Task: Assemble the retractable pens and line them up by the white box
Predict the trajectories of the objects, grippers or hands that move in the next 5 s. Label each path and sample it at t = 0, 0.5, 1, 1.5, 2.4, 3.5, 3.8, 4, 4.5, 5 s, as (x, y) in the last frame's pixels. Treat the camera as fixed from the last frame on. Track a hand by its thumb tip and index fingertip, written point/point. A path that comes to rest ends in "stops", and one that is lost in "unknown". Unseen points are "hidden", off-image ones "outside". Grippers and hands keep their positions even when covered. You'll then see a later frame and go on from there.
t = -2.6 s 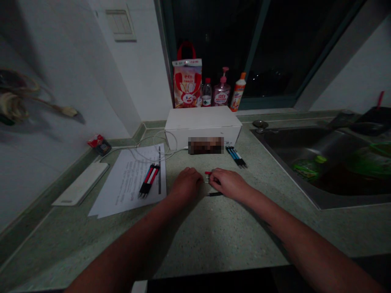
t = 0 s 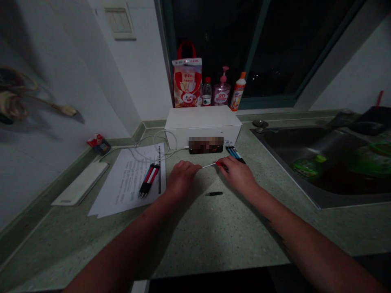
red retractable pen (barrel): (221, 165) (217, 165) (222, 164) (219, 163) (217, 165) (215, 170) (213, 171) (212, 172) (211, 174) (213, 175)
thin pen refill: (208, 165) (210, 158) (214, 157) (211, 160) (207, 164) (206, 170) (206, 170) hidden hidden hidden
black pen grip section: (214, 194) (214, 194) (214, 192) (199, 167) (195, 165) (198, 170) (197, 170) (200, 172) stops
left hand: (195, 171)/(201, 169) (200, 171)/(198, 158) (212, 194)/(213, 194) (197, 170)/(203, 165) (192, 167)/(198, 164) (195, 171)/(201, 170) (194, 170)/(200, 170) (197, 172)/(202, 171) (198, 175)/(203, 173) (200, 175)/(203, 174)
right hand: (220, 165)/(218, 164) (217, 167)/(213, 156) (221, 165)/(215, 158) (223, 166)/(213, 161) (221, 166)/(211, 164) (215, 169)/(208, 168) (215, 170)/(206, 170) (212, 173)/(205, 172) (209, 175)/(206, 177) (209, 178)/(208, 176)

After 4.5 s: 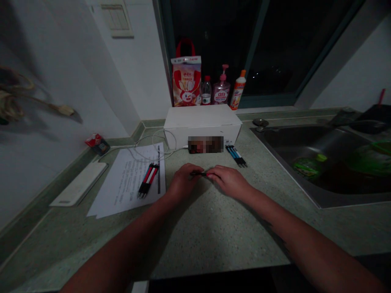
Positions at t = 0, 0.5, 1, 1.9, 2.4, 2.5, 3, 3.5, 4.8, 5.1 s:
red retractable pen (barrel): (210, 174) (212, 175) (211, 173) (209, 173) (209, 172) (210, 173) (209, 163) (214, 171) (232, 146) (240, 150)
black pen grip section: (199, 173) (200, 173) (201, 172) (200, 173) (200, 171) (202, 173) (199, 167) (209, 181) (239, 155) hidden
left hand: (198, 175)/(202, 172) (200, 175)/(202, 174) (201, 173)/(200, 173) (202, 174)/(201, 172) (200, 172)/(200, 171) (200, 172)/(201, 173) (196, 171)/(195, 171) (209, 188)/(207, 189) (205, 183)/(207, 176) (203, 181)/(206, 172)
right hand: (209, 175)/(205, 177) (208, 178)/(207, 176) (209, 174)/(206, 176) (208, 175)/(206, 176) (209, 174)/(208, 175) (209, 174)/(207, 176) (218, 160)/(217, 159) (217, 159)/(220, 154) (230, 152)/(228, 148) (243, 152)/(243, 150)

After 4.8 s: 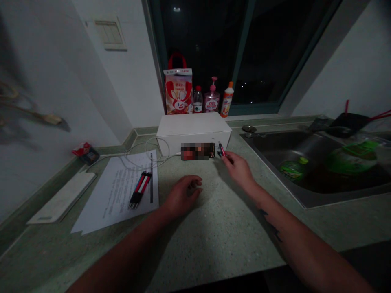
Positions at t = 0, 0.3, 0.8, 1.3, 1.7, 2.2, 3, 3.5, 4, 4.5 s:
red retractable pen (barrel): (224, 153) (231, 156) (231, 157) stops
black pen grip section: (230, 161) hidden hidden hidden hidden (239, 169) stops
white retractable pen (barrel): (142, 184) (142, 184) (142, 184) (151, 179) (158, 175) (165, 171) (201, 172) (204, 174) (201, 180) (202, 180)
left hand: (198, 190)/(200, 183) (196, 189)/(199, 179) (185, 178)/(188, 171) (142, 177)/(139, 177) (145, 178)/(144, 178) (164, 173)/(167, 169) (187, 176)/(191, 178) (190, 180)/(193, 178) stops
right hand: (222, 158)/(220, 154) (234, 158)/(234, 156) (235, 160)/(233, 159) (234, 159)/(233, 159) (231, 159)/(229, 158) (208, 171)/(205, 166) (207, 172)/(207, 171) (205, 177)/(205, 174) (204, 178)/(206, 185) (202, 181)/(200, 184)

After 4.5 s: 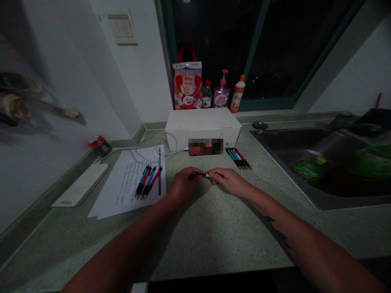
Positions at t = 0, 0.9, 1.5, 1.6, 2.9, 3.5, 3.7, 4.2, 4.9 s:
white retractable pen (barrel): (209, 175) (213, 173) (223, 161) (223, 160) hidden (208, 171) stops
black pen grip section: (199, 174) (199, 174) (197, 174) (200, 178) (203, 196) stops
thin pen refill: hidden hidden (209, 172) (212, 177) (218, 196) stops
right hand: (209, 176)/(207, 179) (211, 176)/(209, 174) (221, 161)/(215, 159) (221, 160)/(216, 158) (206, 176)/(200, 177) (212, 171)/(210, 171) (212, 172)/(210, 171) (211, 172)/(207, 170) (213, 172)/(211, 171)

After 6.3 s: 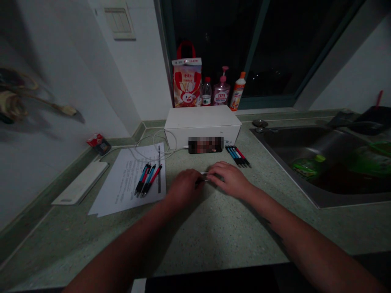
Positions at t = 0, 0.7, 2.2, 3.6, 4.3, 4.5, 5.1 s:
black pen grip section: (200, 180) (192, 175) hidden (203, 173) (207, 173) (207, 173) (203, 190)
left hand: (201, 184)/(201, 183) (194, 174)/(197, 173) (192, 181)/(192, 184) (198, 175)/(200, 180) (199, 176)/(201, 180) (200, 177)/(202, 180) (198, 173)/(202, 172)
right hand: (207, 177)/(207, 178) (214, 172)/(213, 174) (212, 179)/(212, 181) (208, 172)/(207, 176) (206, 176)/(204, 170) (206, 177)/(203, 173) (206, 177)/(204, 177)

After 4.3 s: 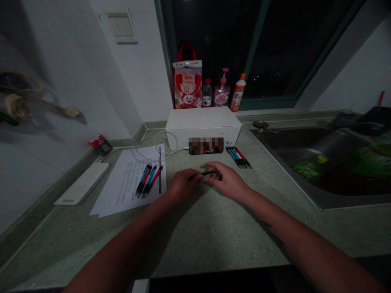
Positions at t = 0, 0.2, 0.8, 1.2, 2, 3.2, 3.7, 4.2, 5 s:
black pen grip section: (208, 173) (208, 174) (204, 191) (201, 191) (195, 193) (206, 171) (204, 171) (204, 172) (214, 194)
left hand: (200, 176)/(202, 181) (200, 177)/(203, 180) (199, 174)/(202, 172) (187, 170)/(193, 169) (186, 178)/(190, 178) (199, 173)/(200, 172) (199, 173)/(200, 172) (200, 173)/(201, 173) (206, 194)/(207, 193)
right hand: (207, 176)/(204, 170) (207, 178)/(204, 173) (207, 177)/(205, 178) (195, 207)/(190, 199) (198, 198)/(196, 193) (208, 174)/(207, 170) (208, 173)/(207, 173) (208, 173)/(207, 176) (212, 180)/(210, 180)

